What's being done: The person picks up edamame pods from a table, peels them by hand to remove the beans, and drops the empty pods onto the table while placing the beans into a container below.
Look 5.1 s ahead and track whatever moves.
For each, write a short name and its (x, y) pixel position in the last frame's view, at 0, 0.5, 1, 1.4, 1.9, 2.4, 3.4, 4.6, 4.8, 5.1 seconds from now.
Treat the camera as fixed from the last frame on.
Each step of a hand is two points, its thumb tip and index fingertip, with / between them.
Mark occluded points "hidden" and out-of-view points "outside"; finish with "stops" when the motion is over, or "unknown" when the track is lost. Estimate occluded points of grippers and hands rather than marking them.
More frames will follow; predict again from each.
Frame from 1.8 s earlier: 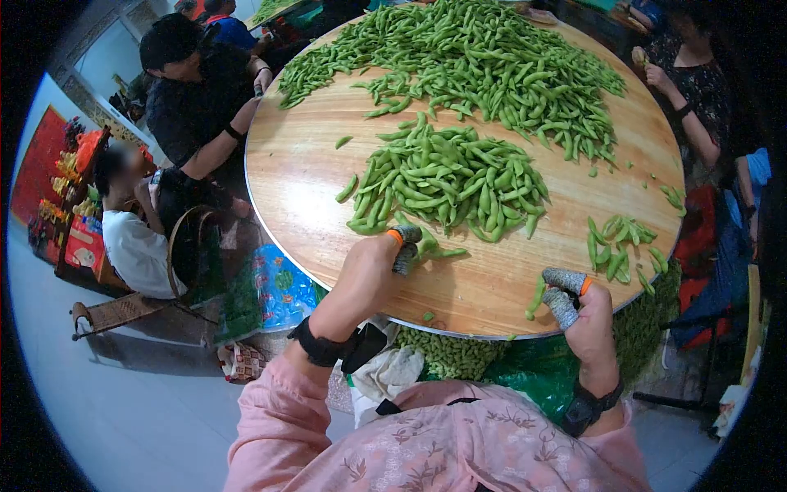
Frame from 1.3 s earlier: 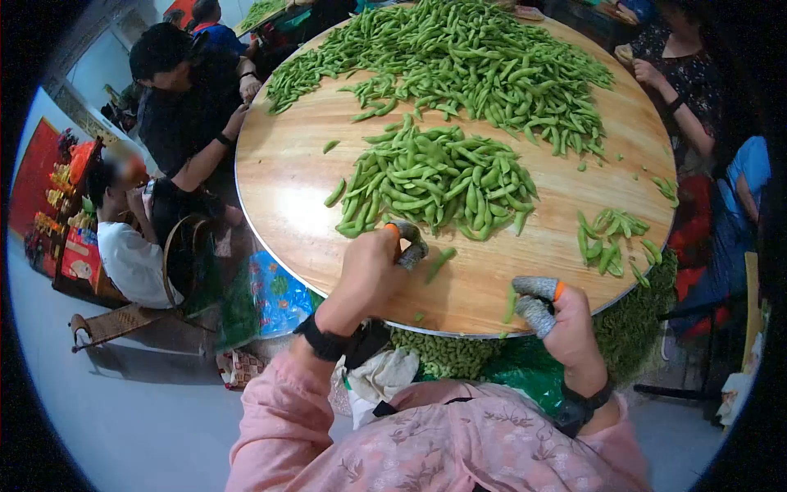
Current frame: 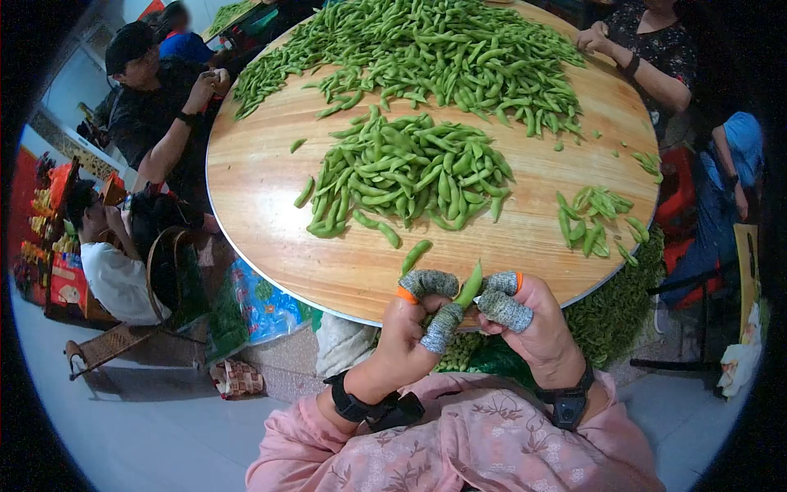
green edamame pod: (469, 287) (469, 290) (466, 289) (466, 287) (453, 291) (457, 302) hidden hidden hidden hidden
green edamame pod: (416, 255) (416, 255) (416, 255) (416, 255) (416, 255) (416, 255) (422, 249) (468, 292) stops
left hand: (450, 312)/(446, 286) (459, 315)/(450, 286) (455, 310)/(450, 315) (445, 291)/(452, 309) (449, 306)/(452, 310) (444, 317)/(440, 298) (415, 258)/(400, 246) (463, 322)/(452, 312) (455, 322)/(448, 311) (452, 323)/(447, 311)
right hand: (488, 299)/(477, 303) (481, 296)/(476, 297) (473, 307)/(467, 298) (474, 300)/(468, 296) (466, 307)/(461, 304) (474, 308)/(470, 300) (585, 261)/(585, 245) (489, 304)/(478, 295) (486, 303)/(477, 307) (483, 304)/(472, 304)

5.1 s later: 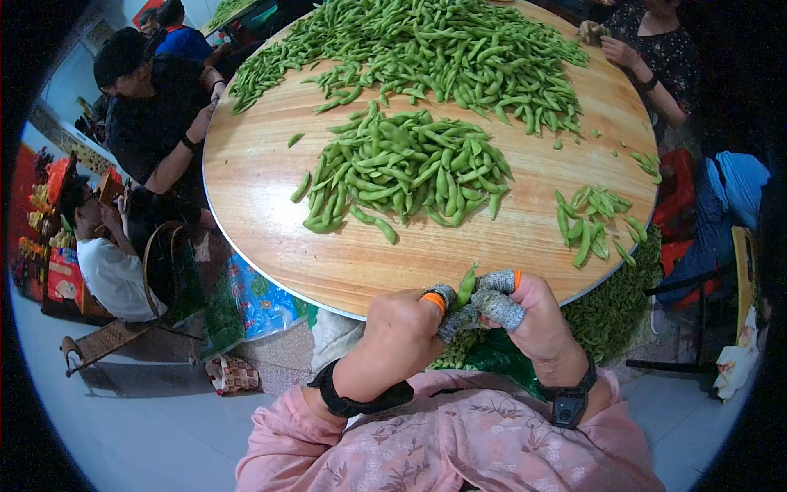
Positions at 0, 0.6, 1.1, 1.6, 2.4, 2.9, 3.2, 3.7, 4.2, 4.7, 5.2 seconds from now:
green edamame pod: (466, 287) (458, 283) (455, 294) (437, 310) (573, 239) (546, 249) stops
green edamame pod: (386, 230) (386, 230) (386, 230) (386, 230) (386, 230) (412, 269) (447, 291) (450, 293) (451, 298) (448, 313) (462, 284)
left hand: (449, 321)/(444, 308) (452, 311)/(449, 304) (452, 316)/(448, 316) (423, 319)/(420, 311) (408, 260)/(381, 257) (411, 284)/(404, 268) (436, 309)/(440, 301) (427, 324)/(427, 308) (437, 322)/(433, 310) (441, 313)/(438, 323) (438, 302)/(444, 294)
right hand: (480, 302)/(470, 301) (467, 294)/(464, 294) (466, 307)/(462, 302) (451, 318)/(447, 310) (577, 251)/(570, 236) (468, 285)/(453, 266) (473, 281)/(455, 272) (472, 296)/(458, 294) (466, 294)/(457, 296) (460, 316)/(453, 311) (481, 281)/(478, 269)

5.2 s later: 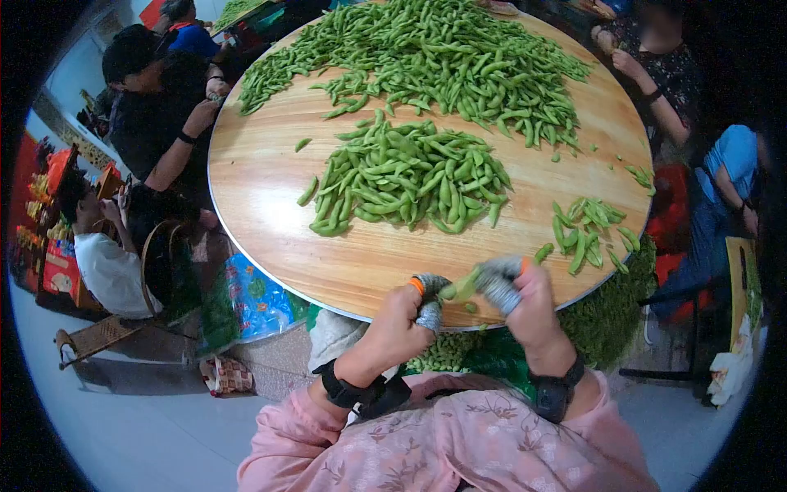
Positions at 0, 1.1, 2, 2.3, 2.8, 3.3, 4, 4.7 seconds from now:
green edamame pod: hidden hidden (425, 255) (452, 279) (457, 285) (461, 295) (450, 297) (459, 289)
left hand: (441, 304)/(446, 297) (365, 219)/(369, 211) (418, 273)/(416, 245) (446, 296)/(438, 275) (437, 306)/(438, 303) (440, 314)/(442, 310) (453, 304)/(449, 306) (444, 290)/(451, 311)
right hand: (481, 284)/(480, 273) (568, 263)/(567, 252) (453, 279)/(440, 263) (468, 285)/(460, 285) (479, 289)/(468, 290) stops

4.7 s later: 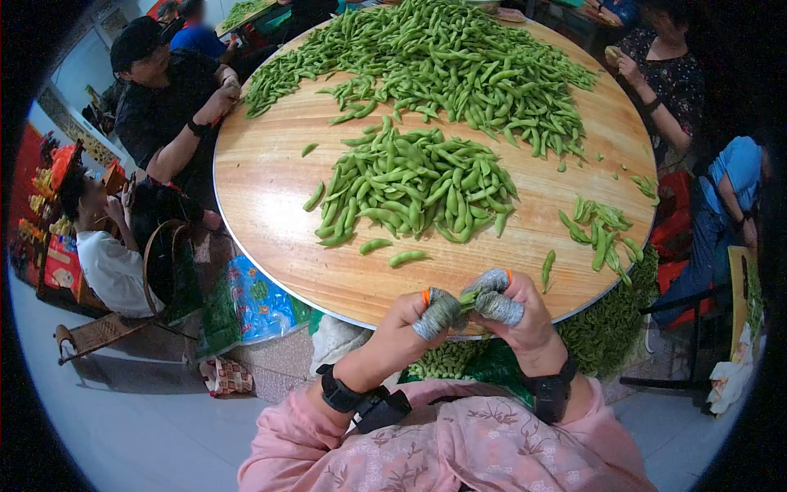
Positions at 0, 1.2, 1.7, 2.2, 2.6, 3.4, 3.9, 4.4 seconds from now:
green edamame pod: (466, 300) (459, 305) (516, 276) (563, 248) stops
green edamame pod: (408, 257) (408, 257) (408, 257) (408, 257) (446, 279) (461, 300) (452, 313) (457, 311)
left hand: (450, 300)/(457, 321) (460, 314)/(456, 316) (462, 313)/(459, 319) (400, 275)/(390, 252) (438, 293)/(435, 294) (448, 318)/(446, 313) (439, 315)/(441, 320) (449, 311)/(449, 313)
right hand: (484, 299)/(471, 298) (469, 318)/(460, 309) (480, 316)/(476, 315) (600, 252)/(606, 239) (502, 296)/(496, 280) (472, 307)/(465, 308) (467, 319)/(459, 316) (464, 326)/(460, 318)

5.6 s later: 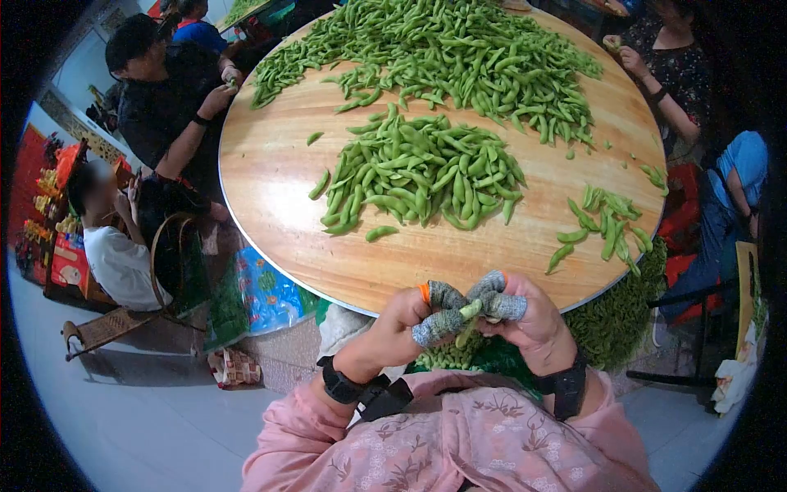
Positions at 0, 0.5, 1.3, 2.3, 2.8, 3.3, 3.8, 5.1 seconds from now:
green edamame pod: (470, 309) (460, 314) (466, 304) (465, 301) (488, 272) (471, 290) (497, 284) hidden
short green edamame pod: (381, 231) (381, 231) (381, 231) (381, 231) (381, 231) (381, 231) (381, 231) (470, 287)
left hand: (461, 323)/(467, 314) (453, 309)/(463, 301) (460, 304)/(466, 296) (456, 296)/(460, 283) (436, 278)/(442, 267) (465, 293)/(463, 274) (469, 312)/(477, 301) (466, 301)/(466, 300)
right hand: (485, 302)/(474, 299) (483, 298)/(475, 293) (483, 294)/(477, 293) (482, 287)/(477, 285) (513, 257)/(505, 258) (484, 290)/(478, 285) (516, 284)/(516, 273) (483, 296)/(472, 290)

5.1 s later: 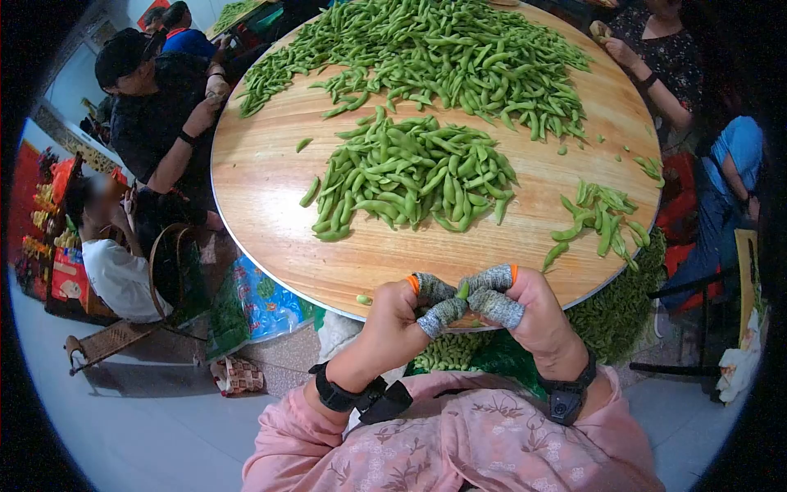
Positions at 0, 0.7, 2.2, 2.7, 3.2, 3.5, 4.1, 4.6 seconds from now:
long green edamame pod: hidden hidden hidden hidden hidden hidden (409, 252) (472, 296)
handful of green edamame pods: (593, 216) (593, 216) (607, 209) (447, 190) (418, 219) (436, 227) stops
left hand: (457, 306)/(458, 305) (450, 308)/(450, 312) (522, 344)/(538, 313) (463, 351)/(477, 323) (362, 242)/(357, 227) (365, 258)/(360, 249) (395, 279)/(401, 272) (451, 321)/(451, 305)
right hand: (475, 300)/(464, 295) (474, 298)/(465, 291) (605, 221)/(605, 207) (467, 199)/(452, 176) (460, 236)/(448, 220) (506, 283)/(499, 268) (508, 279)/(511, 262) (505, 294)/(491, 289)

